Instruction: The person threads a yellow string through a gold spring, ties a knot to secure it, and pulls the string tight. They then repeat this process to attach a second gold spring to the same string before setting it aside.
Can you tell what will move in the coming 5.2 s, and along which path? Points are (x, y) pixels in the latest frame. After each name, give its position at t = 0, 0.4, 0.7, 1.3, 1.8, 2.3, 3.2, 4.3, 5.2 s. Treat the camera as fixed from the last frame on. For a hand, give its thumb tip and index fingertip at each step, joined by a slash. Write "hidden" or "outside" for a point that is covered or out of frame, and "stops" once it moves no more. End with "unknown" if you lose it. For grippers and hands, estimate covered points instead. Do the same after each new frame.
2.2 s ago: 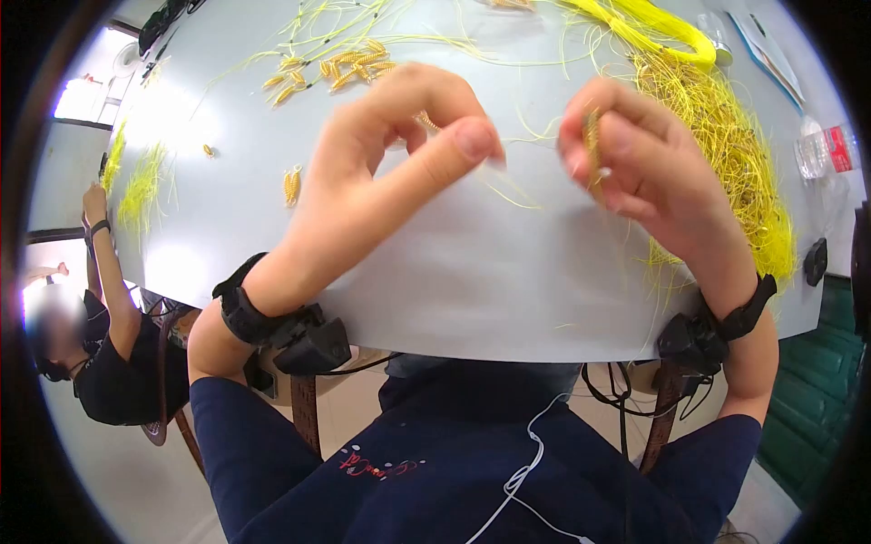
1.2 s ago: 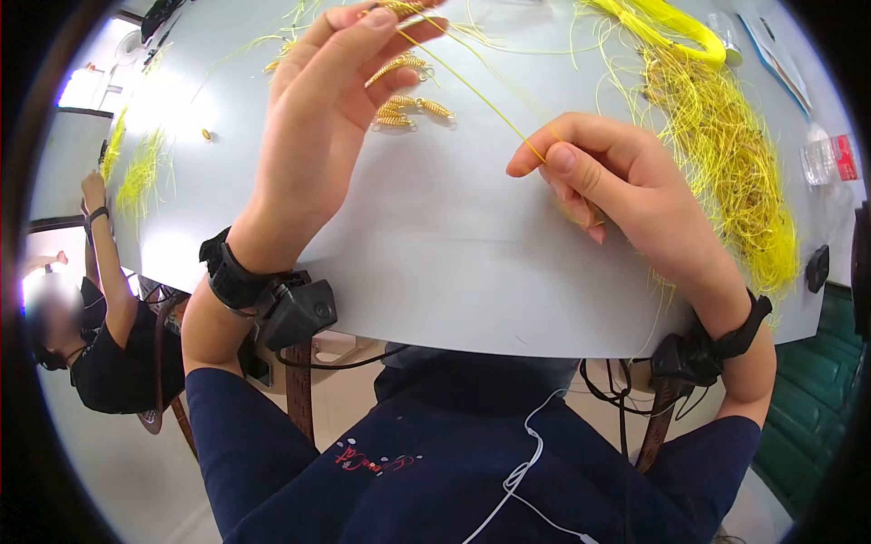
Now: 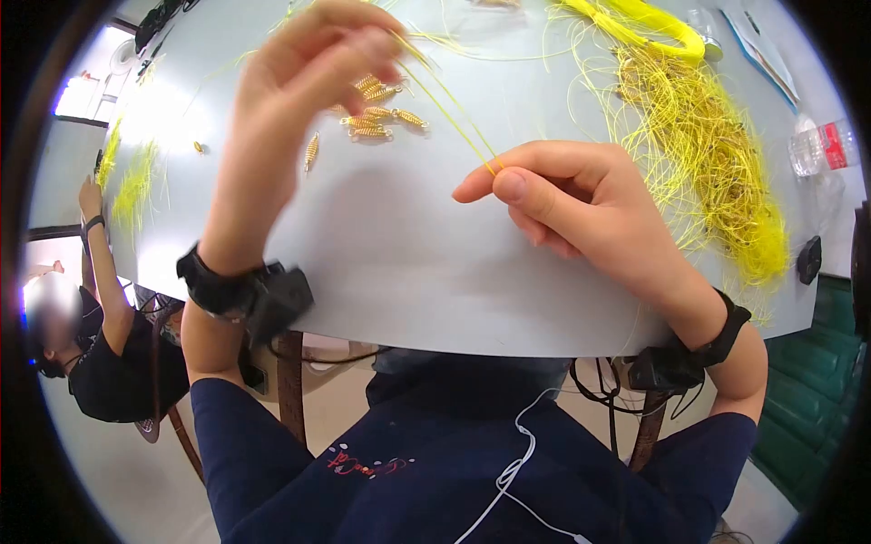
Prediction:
yellow string with gold springs tied on: (456, 116) (424, 129) hidden hidden hidden hidden hidden hidden hidden
left hand: (378, 51)/(390, 44) outside (717, 79)/(693, 57) outside (391, 109)/(393, 91) (290, 21)/(291, 24) (270, 78)/(272, 72) (273, 64)/(276, 46) (233, 48)/(229, 47)
right hand: (500, 185)/(478, 208) (479, 274)/(470, 291) (479, 300)/(476, 305) (476, 278)/(464, 292) (465, 274)/(463, 290) (464, 277)/(450, 290) (481, 193)/(446, 210) unknown

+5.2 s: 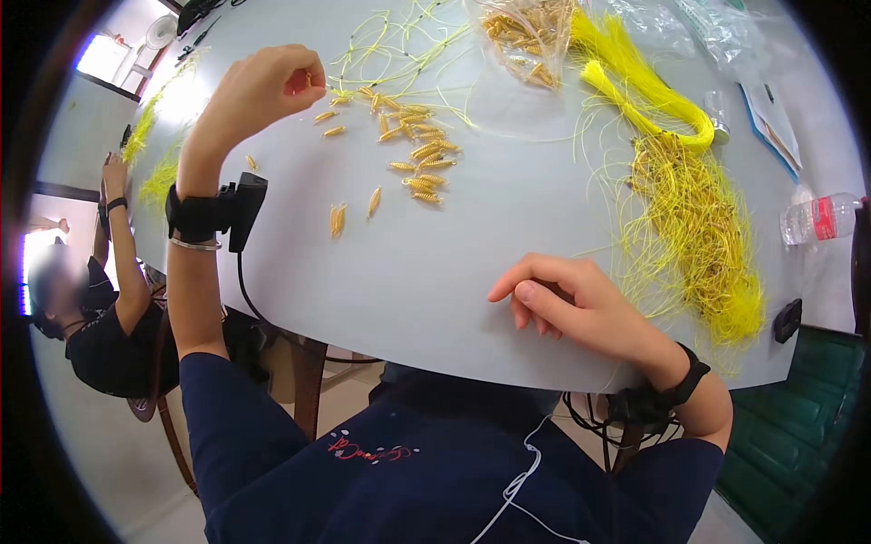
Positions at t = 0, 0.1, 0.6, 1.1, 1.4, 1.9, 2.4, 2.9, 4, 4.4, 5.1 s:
gold spring: hidden hidden hidden (498, 232) (475, 214) hidden hidden hidden hidden hidden hidden
gold spring: hidden hidden hidden (382, 53) (382, 53) (382, 53) (382, 53) (382, 53) (382, 53) (376, 48) (355, 158)
yellow string with dark beads: hidden hidden hidden (539, 200) (540, 218) stops
left hand: (312, 85)/(307, 83) (304, 66)/(301, 65) (378, 55)/(376, 57) (527, 250)/(509, 253) (487, 231)/(474, 213) (470, 134)/(466, 125) (462, 29)/(452, 19) outside (271, 76)/(275, 64) (372, 51)/(382, 47) (341, 151)/(344, 139)
right hand: (522, 293)/(502, 302) (522, 292)/(501, 301) (523, 295)/(504, 301) (552, 244)/(533, 235) (545, 263)/(537, 237) (538, 285)/(523, 270) (538, 286)/(523, 267) (537, 286)/(523, 267) (537, 279)/(526, 274) stops

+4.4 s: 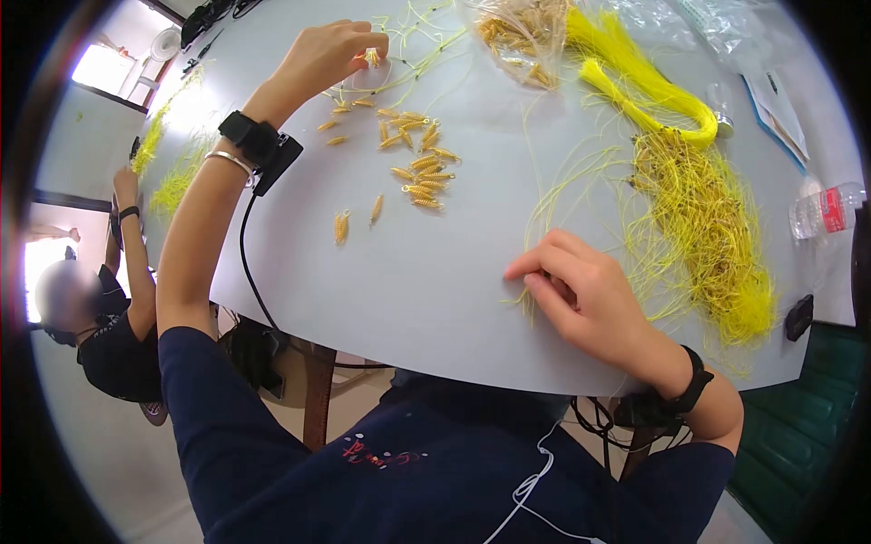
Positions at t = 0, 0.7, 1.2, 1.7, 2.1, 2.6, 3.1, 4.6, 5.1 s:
gold spring: (372, 57) (355, 168) (347, 165) stops
yellow string with dark beads: hidden hidden hidden hidden hidden hidden hidden (264, 245) (571, 305)
loose tangle of beaded yellow strings: (415, 48) (415, 48) (397, 49) (435, 63) (450, 69) (439, 67) (423, 85) stops
left hand: (370, 60)/(379, 56) (341, 160)/(345, 149) (355, 48)/(351, 46) (454, 40)/(450, 31) (459, 52)/(447, 37) (469, 51)/(453, 59) (422, 103)/(430, 99) (307, 146)/(309, 168) (540, 282)/(515, 279)

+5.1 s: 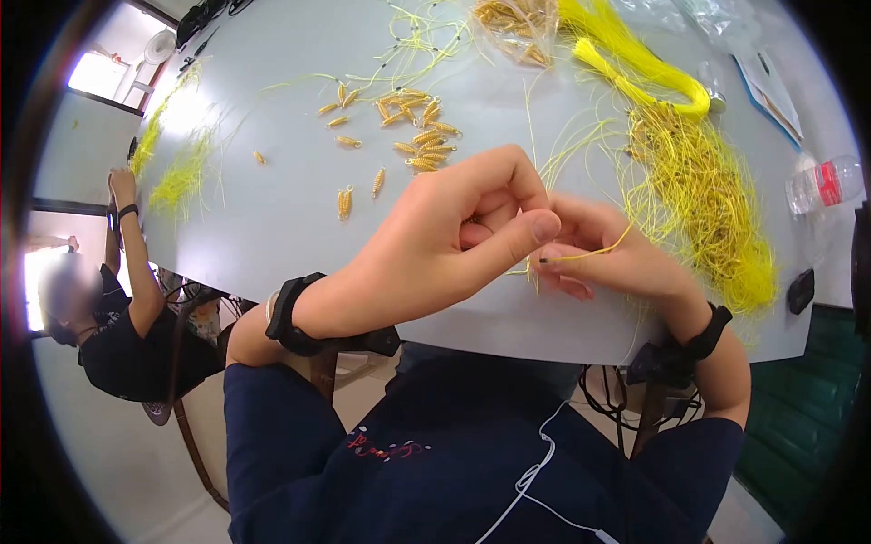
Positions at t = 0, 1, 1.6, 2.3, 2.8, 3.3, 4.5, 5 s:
yellow string with dark beads: (578, 254) (524, 195) (513, 212) (532, 242) (542, 201) (596, 140) (565, 200) (585, 204)
left hand: (547, 226)/(522, 226) (511, 150)/(478, 161) (539, 167)/(507, 187) (564, 204)/(541, 227) (532, 175)/(503, 186) (340, 190)/(322, 197) (510, 159)/(467, 185) (486, 134)/(524, 128)
right hand: (543, 264)/(508, 232) (545, 247)/(545, 288) (545, 221)/(547, 263) (551, 209)/(541, 248) (578, 192)/(543, 233) (632, 148)/(587, 168) (612, 156)/(596, 119) (560, 201)/(549, 201)

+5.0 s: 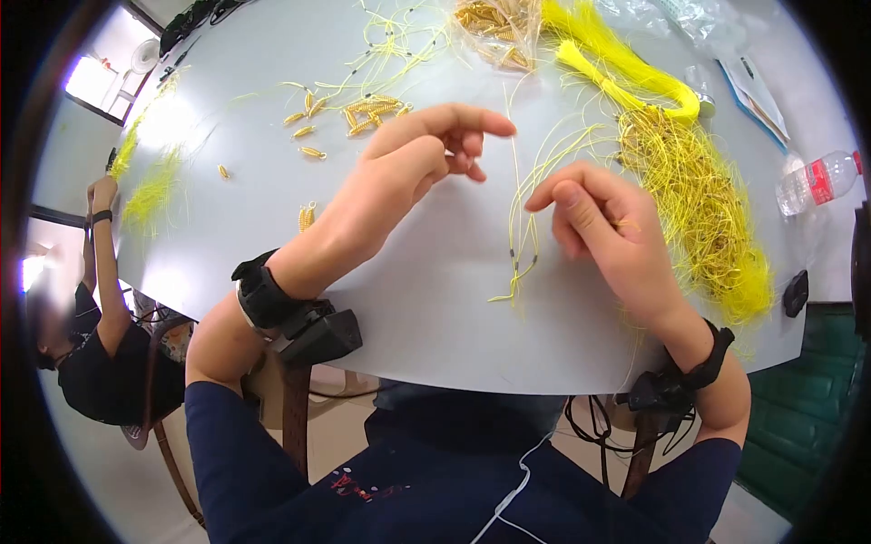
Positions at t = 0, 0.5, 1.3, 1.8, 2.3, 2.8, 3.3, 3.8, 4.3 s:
gold spring: hidden (494, 171) (509, 182) (501, 167) (507, 169) (515, 172) (511, 169) (527, 200) (514, 223)
yellow string with dark beads: (578, 218) (549, 208) (534, 192) (536, 195) (534, 191) (542, 176) (541, 178) (533, 195) (525, 203)
left hand: (462, 137)/(506, 131) (491, 157)/(519, 145) (506, 182)/(513, 183) (515, 190)/(517, 178) (517, 187)/(534, 176) (510, 176)/(538, 176) (507, 177)/(534, 173) (516, 216)/(520, 136) (523, 205)/(518, 185)
right hand: (550, 214)/(536, 215) (553, 195)/(535, 202) (549, 201)/(546, 210) (549, 209)/(545, 219) (544, 214)/(545, 224) (552, 192)/(550, 206) (553, 194)/(552, 206) (544, 199)/(537, 198) (533, 219)/(529, 213)

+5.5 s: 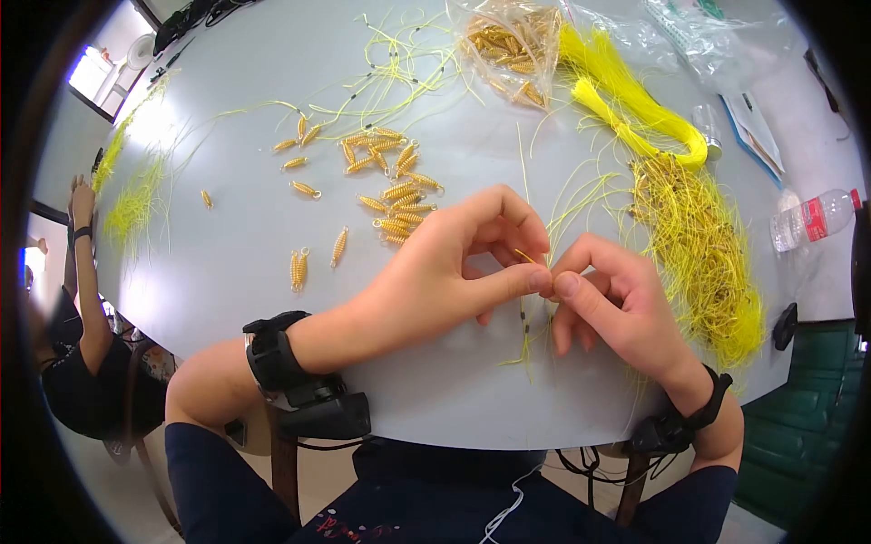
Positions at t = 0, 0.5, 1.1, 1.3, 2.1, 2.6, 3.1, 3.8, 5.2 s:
gold spring: hidden (571, 276) (556, 264) hidden hidden hidden (488, 264) hidden (478, 298)
yellow string with dark beads: (542, 269) (556, 267) (547, 245) (554, 256) (559, 288) (563, 284) (527, 326) (579, 326) (594, 256)
left hand: (547, 276)/(539, 251) (538, 298)/(541, 278) (524, 235)/(537, 184) (550, 303)/(577, 227) (552, 346)/(562, 300) (554, 321)/(558, 292) (532, 294)/(515, 310) (538, 300)/(501, 301) (551, 321)/(549, 303)
right hand: (561, 280)/(557, 295) (583, 255)/(577, 267) (559, 301)/(564, 292) (564, 301)/(568, 290) (577, 289)/(589, 281) (584, 278)/(600, 269) (578, 267)/(567, 237) (649, 413)/(616, 404) (631, 265)/(607, 279)

